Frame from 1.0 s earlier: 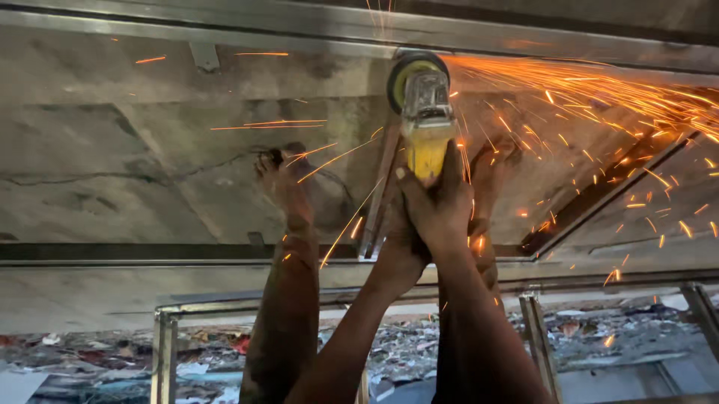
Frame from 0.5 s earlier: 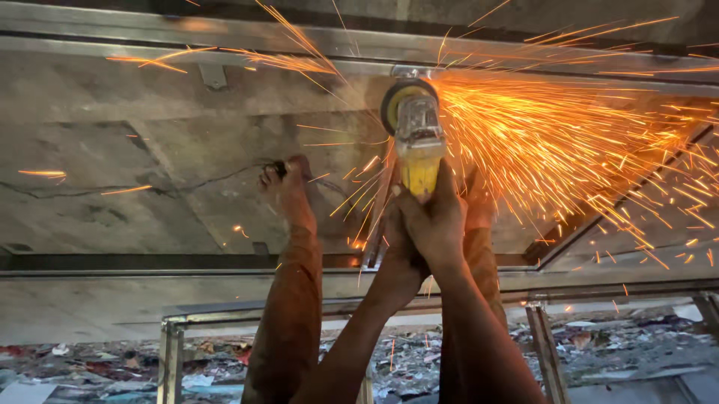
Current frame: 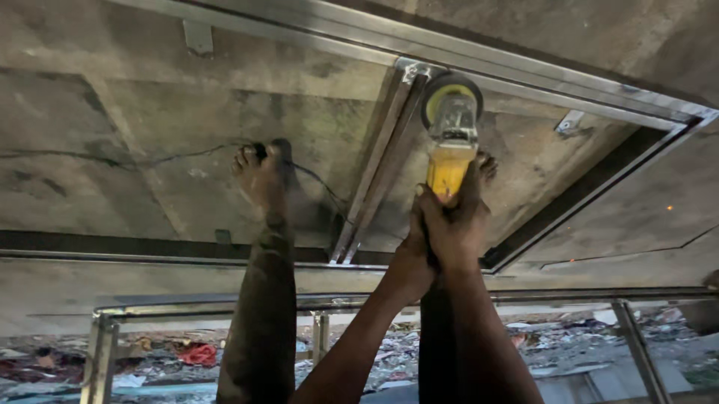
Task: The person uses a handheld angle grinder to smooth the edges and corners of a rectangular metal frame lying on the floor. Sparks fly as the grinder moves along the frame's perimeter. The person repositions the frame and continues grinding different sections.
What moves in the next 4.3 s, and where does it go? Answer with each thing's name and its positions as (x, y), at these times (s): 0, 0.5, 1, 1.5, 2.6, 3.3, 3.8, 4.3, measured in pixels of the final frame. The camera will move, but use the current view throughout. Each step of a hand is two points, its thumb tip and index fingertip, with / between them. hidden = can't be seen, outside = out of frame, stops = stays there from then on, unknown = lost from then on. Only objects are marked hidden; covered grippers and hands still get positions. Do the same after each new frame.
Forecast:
yellow angle grinder: (453, 138) (442, 125) (427, 129) (428, 136) (423, 136) (417, 135) (485, 173) (222, 212)
left hand: (440, 255)/(416, 204) (451, 241)/(437, 203) (447, 244)/(424, 208) (441, 240)/(407, 195) (440, 240)/(412, 192) (436, 236)/(410, 191) (484, 295)/(451, 232) (285, 293)/(312, 271)
right hand: (421, 190)/(470, 155) (413, 178)/(461, 134) (405, 189)/(443, 141) (408, 190)/(435, 155) (398, 189)/(440, 149) (400, 184)/(438, 148) (459, 229)/(474, 199) (269, 301)/(272, 234)

